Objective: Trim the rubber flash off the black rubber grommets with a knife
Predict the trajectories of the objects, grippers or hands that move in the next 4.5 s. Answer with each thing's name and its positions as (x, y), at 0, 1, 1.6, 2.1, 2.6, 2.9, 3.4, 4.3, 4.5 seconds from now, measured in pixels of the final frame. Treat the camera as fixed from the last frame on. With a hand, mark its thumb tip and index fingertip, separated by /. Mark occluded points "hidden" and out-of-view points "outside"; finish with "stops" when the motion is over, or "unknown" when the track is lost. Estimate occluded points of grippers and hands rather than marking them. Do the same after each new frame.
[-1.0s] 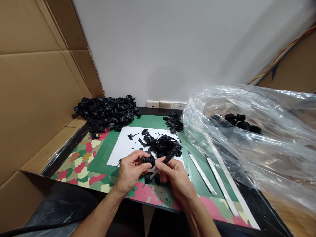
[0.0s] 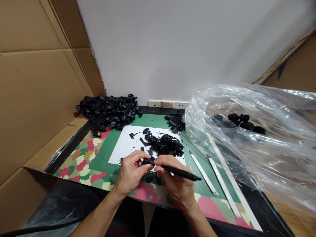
black-handled trimming knife: (177, 171) (179, 167) (193, 158) (179, 163) (210, 169) (188, 165) (182, 169) (172, 165) (185, 159)
left hand: (152, 165)/(152, 159) (152, 165)/(152, 159) (153, 167)/(154, 162) (154, 167)/(155, 162) (156, 170)/(155, 165) (155, 168)/(154, 163) (156, 168)/(156, 164) (155, 164)/(156, 160) (156, 164)/(155, 160)
right hand: (158, 166)/(154, 167) (161, 164)/(158, 164) (174, 155)/(172, 154) (162, 163)/(160, 163) (183, 155)/(181, 154) (168, 163)/(166, 161) (163, 167)/(160, 167) (166, 163)/(163, 169) (172, 159)/(169, 162)

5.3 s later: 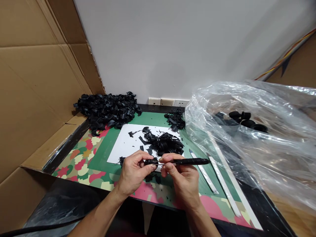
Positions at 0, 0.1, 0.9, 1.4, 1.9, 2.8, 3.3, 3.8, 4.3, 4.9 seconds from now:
black-handled trimming knife: (184, 161) (186, 163) (187, 193) (187, 174) (184, 172) (189, 168) (185, 170) (211, 177) (194, 163) (191, 162)
left hand: (155, 164)/(154, 160) (153, 163)/(151, 157) (148, 163)/(149, 158) (155, 167)/(155, 162) (156, 169)/(157, 164) (157, 170)/(154, 163) (156, 169)/(155, 164) (157, 171)/(155, 168) (154, 168)/(150, 162) (151, 167)/(148, 159)
right hand: (167, 161)/(165, 160) (168, 162)/(166, 161) (165, 178)/(161, 176) (164, 169)/(163, 167) (163, 170)/(161, 169) (171, 166)/(169, 165) (166, 168)/(164, 167) (182, 161)/(180, 160) (177, 162)/(175, 161) (175, 162)/(172, 164)

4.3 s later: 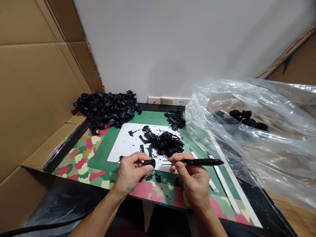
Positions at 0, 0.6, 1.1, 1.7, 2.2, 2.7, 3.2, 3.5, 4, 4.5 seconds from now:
black ribbed rubber grommet: (150, 163) (147, 162) (148, 161) (148, 159) (147, 157) (149, 162) (149, 164) (151, 165) (153, 165) (155, 165)
black-handled trimming knife: (195, 162) (191, 160) (189, 159) (190, 170) (171, 182) stops
white flat-handled knife: (212, 185) (212, 185) (212, 185) (212, 185) (212, 185) (212, 185) (200, 167) (216, 189) (212, 184) (193, 192)
left hand: (154, 167)/(150, 161) (151, 166)/(148, 158) (152, 164)/(149, 157) (151, 163)/(148, 156) (151, 161)/(148, 154) (153, 166)/(150, 158) (153, 168)/(149, 162) (156, 168)/(151, 162) (157, 169)/(154, 163) (157, 168)/(155, 162)
right hand: (177, 160)/(175, 160) (175, 161)/(172, 163) (176, 160)/(167, 160) (173, 166)/(164, 162) (169, 170)/(160, 165) (199, 163)/(191, 155) (202, 164)/(191, 155) (202, 170)/(196, 161) (185, 169)/(175, 164) (164, 177)/(159, 174)

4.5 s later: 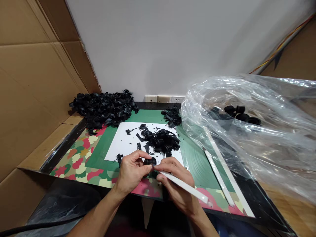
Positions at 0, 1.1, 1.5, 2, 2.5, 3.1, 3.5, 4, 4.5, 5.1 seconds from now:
black ribbed rubber grommet: (151, 162) (151, 166) (153, 166) (153, 165) (146, 160) (145, 159) (142, 161) (142, 161) (145, 161) (148, 161)
black-handled trimming knife: (165, 189) (165, 189) (165, 189) (165, 189) (165, 189) (165, 189) (165, 189) (160, 172) (202, 154) (177, 169)
white flat-handled knife: (181, 184) (177, 207) (198, 172) (202, 176) (203, 166) (185, 175) (194, 169) (205, 161) stops
left hand: (153, 165)/(151, 159) (155, 170)/(156, 163) (157, 169)/(153, 164) (156, 166)/(152, 163) (150, 163)/(145, 159) (149, 162)/(144, 158) (146, 165)/(141, 159) (145, 165)/(141, 161) (149, 164)/(144, 160) (151, 164)/(148, 161)
right hand: (159, 173)/(155, 170) (161, 175)/(153, 170) (171, 165)/(166, 162) (172, 164)/(166, 163) (204, 156)/(191, 147) (185, 165)/(183, 166) (194, 160)/(184, 158) (172, 162)/(166, 165) (186, 149)/(177, 146) (159, 164)/(155, 164)

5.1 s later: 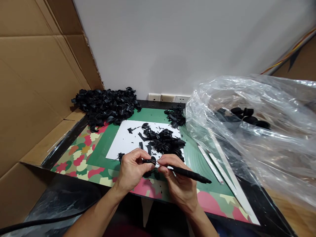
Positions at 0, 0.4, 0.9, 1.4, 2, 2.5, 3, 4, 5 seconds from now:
black ribbed rubber grommet: (150, 161) (150, 161) (151, 162) (152, 162) (151, 162) (150, 162) (151, 163) (149, 160) (144, 135)
black-handled trimming knife: (183, 172) (182, 173) (174, 161) (185, 166) (175, 159) (188, 163) (182, 168) (193, 161) (158, 129)
left hand: (153, 164)/(150, 161) (153, 164)/(151, 161) (155, 164)/(153, 163) (156, 165)/(153, 163) (155, 164)/(153, 163) (155, 165)/(149, 160) (156, 166)/(152, 162) (154, 163)/(149, 157) (147, 140)/(144, 131)
right hand: (162, 166)/(158, 165) (162, 166)/(158, 166) (163, 162)/(160, 168) (165, 164)/(161, 163) (164, 163)/(160, 168) (169, 162)/(166, 162) (164, 164)/(160, 163) (172, 157)/(169, 155) (148, 133)/(150, 140)

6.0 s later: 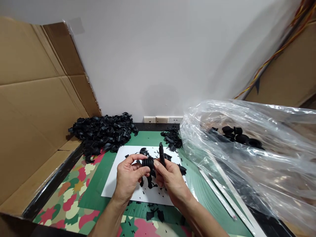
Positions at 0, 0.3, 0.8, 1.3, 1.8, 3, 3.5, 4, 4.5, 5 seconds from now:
black ribbed rubber grommet: (148, 163) (147, 163) (148, 164) (147, 164) (147, 164) (147, 164) (147, 164) (146, 165) (144, 167) (128, 170)
black-handled trimming knife: (162, 157) (161, 158) (161, 159) (161, 159) (160, 159) (160, 160) (160, 160) (160, 161) (158, 164) (171, 164)
left hand: (151, 167)/(145, 158) (150, 167)/(145, 158) (150, 168)/(144, 159) (150, 168)/(144, 159) (149, 169)/(143, 160) (148, 169)/(143, 160) (148, 169)/(144, 159) (148, 170)/(144, 160) (148, 168)/(142, 165) (134, 174)/(129, 168)
right hand: (153, 159)/(155, 167) (153, 160)/(155, 168) (153, 161)/(154, 168) (153, 162)/(155, 169) (153, 162)/(155, 170) (151, 163)/(154, 169) (151, 163)/(155, 171) (151, 164)/(155, 172) (147, 168)/(152, 172) (158, 165)/(158, 170)

